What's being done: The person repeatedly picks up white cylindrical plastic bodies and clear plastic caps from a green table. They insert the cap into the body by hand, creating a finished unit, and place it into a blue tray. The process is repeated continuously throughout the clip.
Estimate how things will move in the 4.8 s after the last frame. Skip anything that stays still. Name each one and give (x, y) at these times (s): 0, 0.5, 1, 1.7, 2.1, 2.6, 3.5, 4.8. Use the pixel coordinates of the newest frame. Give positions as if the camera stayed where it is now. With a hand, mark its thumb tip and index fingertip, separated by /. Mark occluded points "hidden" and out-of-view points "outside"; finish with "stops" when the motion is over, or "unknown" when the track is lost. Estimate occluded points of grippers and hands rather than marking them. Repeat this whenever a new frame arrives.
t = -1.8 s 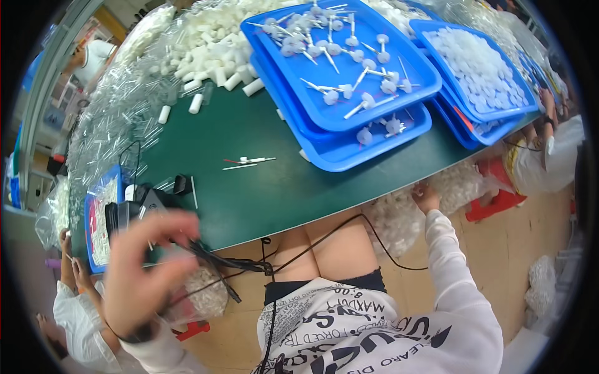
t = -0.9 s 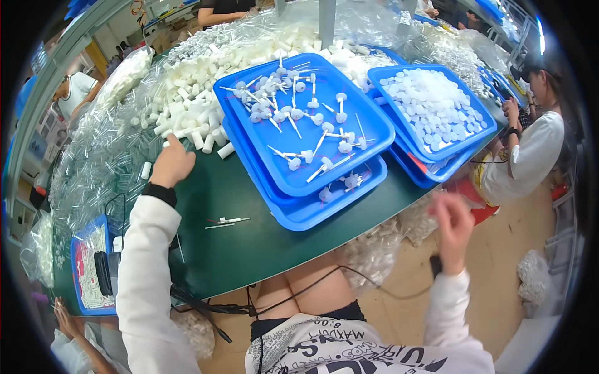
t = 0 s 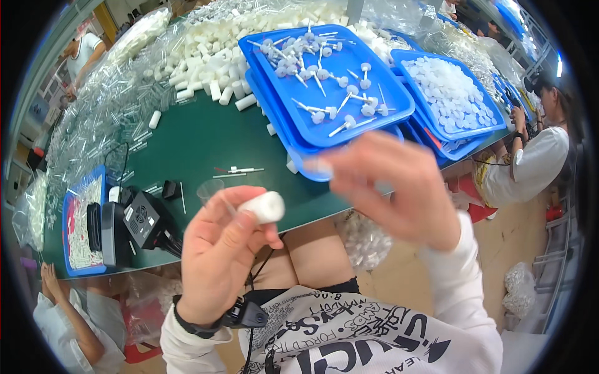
white plastic cylinder: (263, 209) (306, 237) (316, 252) (319, 250) (334, 225) (327, 246) (348, 245) (317, 259)
clear plastic tube: (216, 200) (274, 245) (285, 255) (300, 267) (290, 240) (283, 257) (309, 254) (313, 260)
translucent cap with white stem: (316, 168) (347, 236) (351, 250) (335, 251) (356, 226) (348, 240) (372, 240) (335, 254)
left hand: (239, 211)/(257, 190) (301, 252)/(299, 231) (307, 257)/(311, 259) (313, 259)/(311, 247) (295, 245)/(295, 231) (312, 257)/(290, 250) (320, 263)/(315, 248) (322, 268)/(317, 251)
right hand: (338, 186)/(326, 167) (367, 240)/(347, 214) (345, 264)/(350, 238) (338, 259)/(339, 245) (345, 237)/(346, 217) (341, 254)/(350, 234) (360, 249)/(357, 232) (337, 265)/(333, 243)

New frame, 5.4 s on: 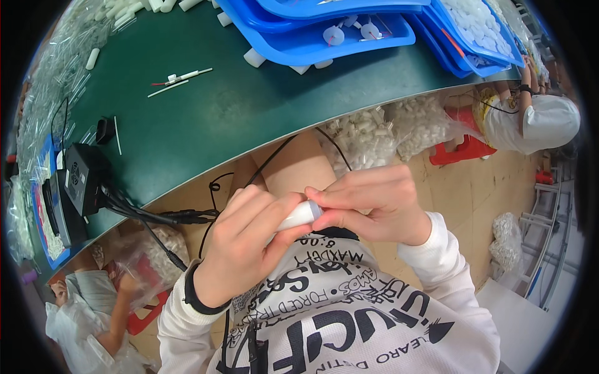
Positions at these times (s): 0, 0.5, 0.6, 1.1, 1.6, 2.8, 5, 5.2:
white plastic cylinder: (294, 216) (293, 218) (294, 222) (300, 221) (302, 231) (287, 195) hidden hidden
clear plastic tube: (290, 218) (286, 220) (288, 223) (294, 224) (295, 235) (284, 198) hidden hidden
translucent cap with white stem: (315, 209) (317, 215) (318, 221) (324, 212) (323, 225) (304, 178) hidden hidden
left hand: (304, 225)/(297, 198) (290, 232)/(288, 200) (288, 232)/(292, 207) (287, 227)/(297, 216) (284, 244)/(302, 230) (295, 207)/(282, 176) unknown
right hand: (321, 218)/(314, 192) (322, 225)/(318, 198) (324, 232)/(319, 208) (322, 232)/(324, 179) (320, 244)/(318, 215) (311, 210)/(325, 178) unknown

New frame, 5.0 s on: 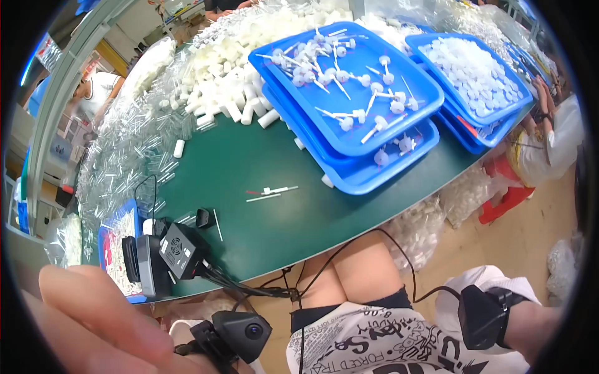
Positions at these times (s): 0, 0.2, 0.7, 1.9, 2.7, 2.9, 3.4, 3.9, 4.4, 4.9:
white plastic cylinder: (179, 149) (179, 149) (179, 149) (174, 152) (178, 134) (148, 117) (257, 245) (345, 253) (351, 251) (361, 266)
clear plastic tube: hidden hidden hidden hidden (192, 137) (178, 134) (315, 232) (367, 231) hidden hidden
translucent cap with white stem: hidden hidden hidden hidden (326, 79) (349, 76) (417, 111) (414, 223) (391, 238) (389, 259)

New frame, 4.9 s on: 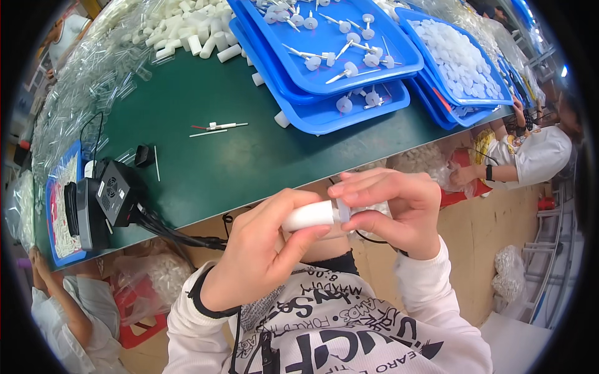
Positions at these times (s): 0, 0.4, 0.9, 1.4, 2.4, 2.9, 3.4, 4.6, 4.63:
white plastic cylinder: (308, 217) (313, 211) (372, 185) (352, 205) (330, 221) (321, 238) (313, 225) (306, 231) (306, 232)
clear plastic tube: hidden hidden (297, 199) (306, 212) (321, 224) (317, 238) (310, 227) (303, 232) (304, 233)
translucent cap with white stem: (343, 210) (339, 208) (401, 183) (383, 200) (353, 212) (345, 234) (332, 215) (327, 220) (327, 221)
left hand: (318, 230)/(318, 207) (319, 223)/(322, 199) (285, 201)/(294, 174) (305, 225)/(312, 193) (321, 239)/(318, 212) (327, 249)/(325, 221) (300, 211)/(315, 219) (316, 237)/(320, 223) (316, 238)/(321, 224)
right hand: (346, 221)/(347, 198) (338, 220)/(337, 194) (389, 194)/(386, 174) (357, 214)/(365, 197) (357, 225)/(357, 199) (345, 247)/(347, 222) (366, 217)/(370, 183) (329, 236)/(325, 211) (329, 235)/(325, 212)

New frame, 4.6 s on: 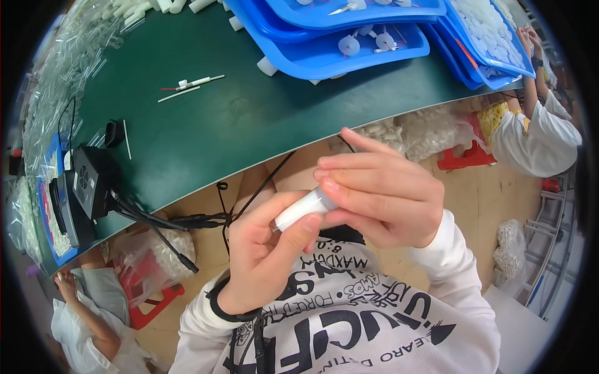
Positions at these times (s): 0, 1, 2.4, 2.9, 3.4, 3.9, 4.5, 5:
white plastic cylinder: (301, 211) (281, 200) (284, 189) (281, 194) (281, 184) (285, 198) (303, 197) (365, 176)
clear plastic tube: (298, 213) (281, 203) (284, 192) (282, 196) (282, 186) (286, 201) (299, 198) (362, 176)
translucent cap with white stem: (328, 196) (280, 180) (278, 173) (278, 179) (276, 169) (278, 183) (327, 188) (379, 173)
left hand: (314, 218)/(321, 199) (274, 194)/(300, 191) (269, 183)/(298, 182) (264, 183)/(293, 194) (269, 179)/(295, 189) (270, 190)/(294, 176) (305, 206)/(288, 181) (356, 212)/(357, 187)
right hand: (330, 215)/(325, 187) (335, 180)/(341, 167) (282, 204)/(272, 217) (276, 204)/(263, 224) (283, 190)/(271, 220) (275, 210)/(280, 214) (323, 195)/(319, 171) (382, 173)/(369, 165)

